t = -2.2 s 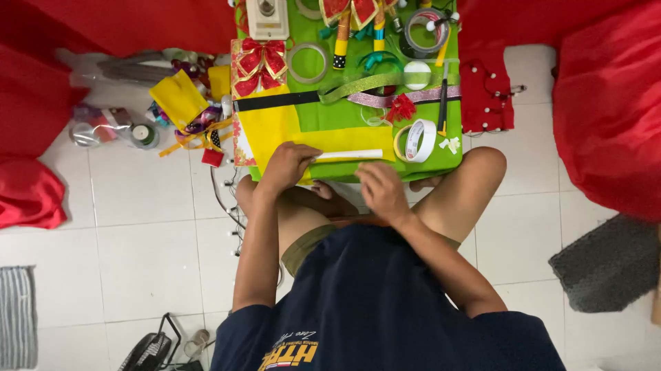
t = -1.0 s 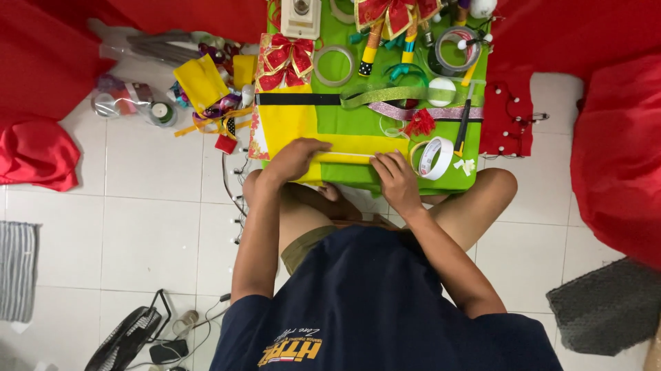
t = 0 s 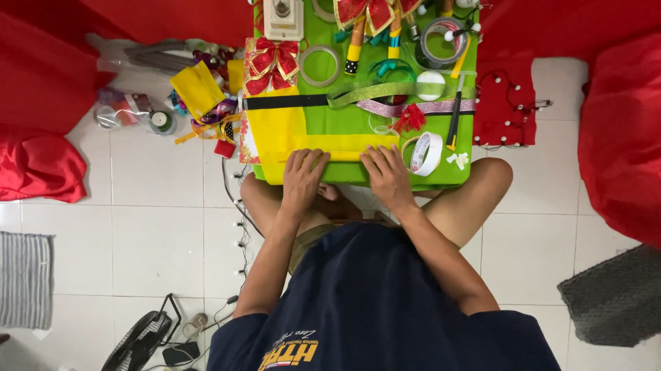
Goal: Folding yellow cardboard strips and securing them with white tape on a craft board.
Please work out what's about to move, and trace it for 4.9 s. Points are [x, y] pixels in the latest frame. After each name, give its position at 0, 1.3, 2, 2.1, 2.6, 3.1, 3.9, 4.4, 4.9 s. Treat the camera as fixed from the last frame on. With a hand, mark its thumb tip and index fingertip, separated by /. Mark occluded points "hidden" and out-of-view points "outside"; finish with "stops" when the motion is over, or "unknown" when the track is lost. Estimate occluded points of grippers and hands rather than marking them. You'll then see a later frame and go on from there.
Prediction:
long yellow strip: [343, 149] [344, 147] [337, 154] [337, 156] [331, 153] [322, 159] [331, 189] [328, 183] [313, 176]
slim white paper tube: hidden hidden hidden hidden hidden hidden [322, 188] [323, 184] [310, 177]
left hand: [319, 162]/[328, 157] [314, 154]/[326, 148] [309, 158]/[316, 158] [310, 160]/[316, 161] [313, 151]/[322, 144] [322, 172]/[311, 156] [317, 179]/[317, 163] [322, 181]/[320, 171] [309, 174]/[304, 163]
right hand: [371, 163]/[361, 154] [377, 157]/[361, 149] [367, 161]/[352, 158] [366, 160]/[352, 159] [355, 167]/[355, 158] [341, 188]/[343, 176] [356, 188]/[353, 173] [344, 190]/[326, 189] [338, 208]/[334, 197]

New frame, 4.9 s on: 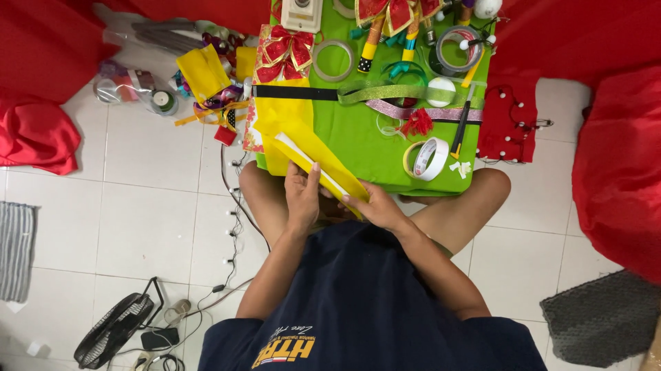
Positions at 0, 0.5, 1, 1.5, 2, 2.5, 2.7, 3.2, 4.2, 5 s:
long yellow strip: [318, 167] [316, 167] [313, 164] [312, 164] [313, 167] [303, 171] [300, 175] [298, 181] [315, 169] [302, 162]
left hand: [315, 164]/[311, 153] [313, 163]/[307, 154] [318, 163]/[309, 153] [322, 164]/[308, 157] [295, 158]/[293, 146] [295, 155]/[270, 138] [289, 158]/[275, 141] [279, 158]/[272, 148] [313, 168]/[312, 150] [314, 167]/[303, 149]
right hand: [340, 202]/[336, 191] [343, 196]/[336, 189] [344, 194]/[335, 179] [337, 206]/[336, 181] [340, 207]/[336, 183] [337, 208]/[331, 187] [337, 210]/[330, 190] [335, 213]/[327, 194] [340, 210]/[337, 185] [379, 191]/[365, 175]

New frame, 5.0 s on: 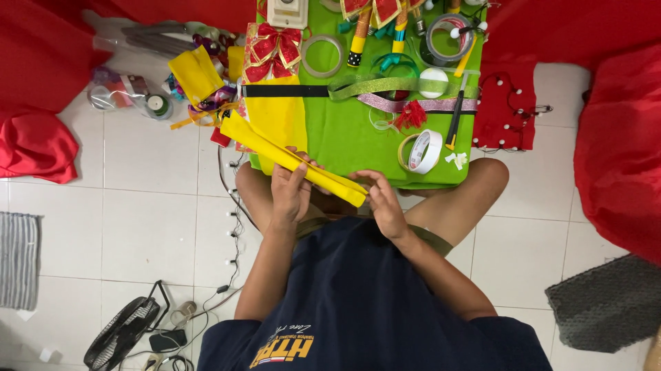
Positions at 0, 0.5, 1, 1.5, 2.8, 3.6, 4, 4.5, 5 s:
long yellow strip: [294, 162] [293, 162] [295, 162] [293, 162] [309, 167] [330, 131] [338, 135] stops
white tape roll: [424, 151] [424, 151] [424, 151] [424, 151] [424, 151] [424, 151] [424, 150] [424, 152] [400, 193]
left hand: [307, 166]/[294, 149] [312, 168]/[298, 153] [317, 171]/[303, 154] [321, 172]/[300, 158] [287, 158]/[278, 141] [286, 156]/[285, 153] [288, 168]/[287, 163] [327, 185]/[330, 181] [359, 199]/[364, 181]
right hand: [373, 187]/[359, 172] [337, 192]/[341, 179] [335, 200]/[346, 172] [332, 197]/[332, 173] [345, 182]/[339, 169] [356, 155]/[353, 144] [427, 153]/[445, 138] [411, 165]/[447, 153] [419, 201]/[412, 183]

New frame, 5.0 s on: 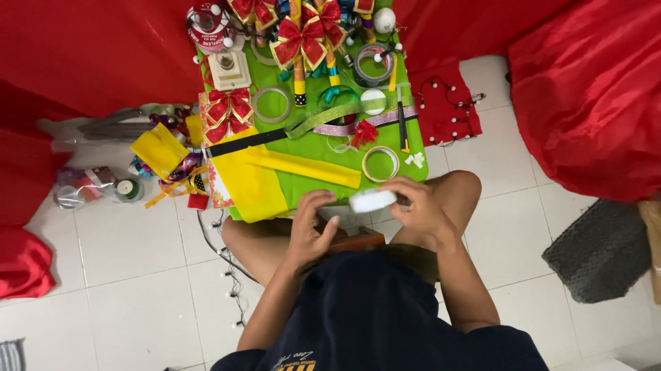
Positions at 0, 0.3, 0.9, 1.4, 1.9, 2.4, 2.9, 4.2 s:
white tape roll: [373, 201] [371, 215] [325, 190] [321, 193] [315, 190] [319, 193] stops
black-handled knife: [401, 120] [401, 120] [403, 116] [418, 134] [371, 212] [362, 218] [357, 218] [347, 214]
left hand: [336, 215]/[336, 198] [371, 236]/[370, 226] [327, 201]/[335, 207] [314, 203]/[327, 207] [314, 210]/[326, 204] [322, 216]/[332, 207] [324, 218]/[336, 208] [325, 214]/[337, 206]
right hand: [391, 203]/[379, 189] [387, 209]/[365, 193] [403, 127]/[411, 116] [415, 137]/[423, 124] [385, 215]/[374, 206] [380, 222]/[369, 214] [375, 223]/[362, 217] [360, 217]/[352, 212]

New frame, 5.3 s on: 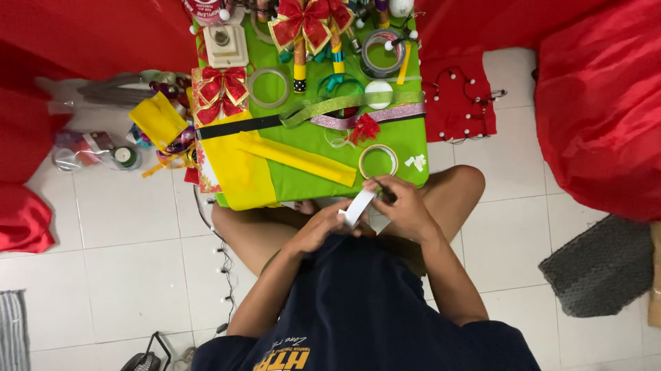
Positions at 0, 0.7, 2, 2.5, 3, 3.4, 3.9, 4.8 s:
long yellow strip: [297, 159] [297, 159] [297, 159] [297, 159] [293, 157] [290, 156] [280, 167] [299, 156]
white tape roll: [359, 208] [383, 163] stops
black-handled knife: [384, 190] [403, 134] [403, 122] stops
small white tape piece: [342, 212] [362, 189] [323, 204] [328, 212] [316, 186] [305, 182] [311, 176] [322, 165]
left hand: [344, 213]/[365, 205] [362, 188]/[378, 178] [326, 206]/[317, 193] [332, 215]/[320, 194] [287, 174]/[289, 163] [284, 167]/[291, 158] [284, 176]/[272, 184] [297, 160]/[287, 149]
right hand: [371, 199]/[368, 187] [391, 152]/[387, 141] [335, 205]/[329, 198] [332, 206]/[331, 208] [320, 184]/[320, 180] [308, 181]/[312, 182] [303, 208]/[297, 196] [321, 168]/[317, 157]

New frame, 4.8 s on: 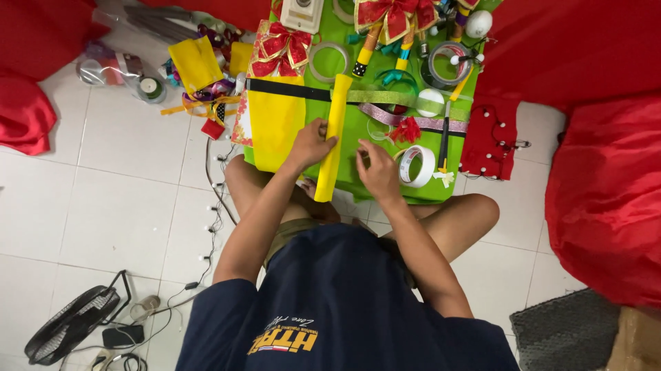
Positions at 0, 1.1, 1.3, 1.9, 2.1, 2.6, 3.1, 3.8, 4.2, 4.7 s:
small white tape piece: [360, 151] [338, 136] [337, 135] [336, 136] [336, 137] [334, 137] [338, 140] [343, 144] [343, 145] [338, 142]
right hand: [358, 153]/[358, 142] [341, 140]/[340, 128] [339, 141]/[337, 130] [334, 143]/[338, 127] [334, 144]/[337, 128] [334, 144]/[334, 130] [335, 143]/[333, 131] [348, 148]/[352, 138] [348, 146]/[350, 131] [343, 146]/[338, 129]

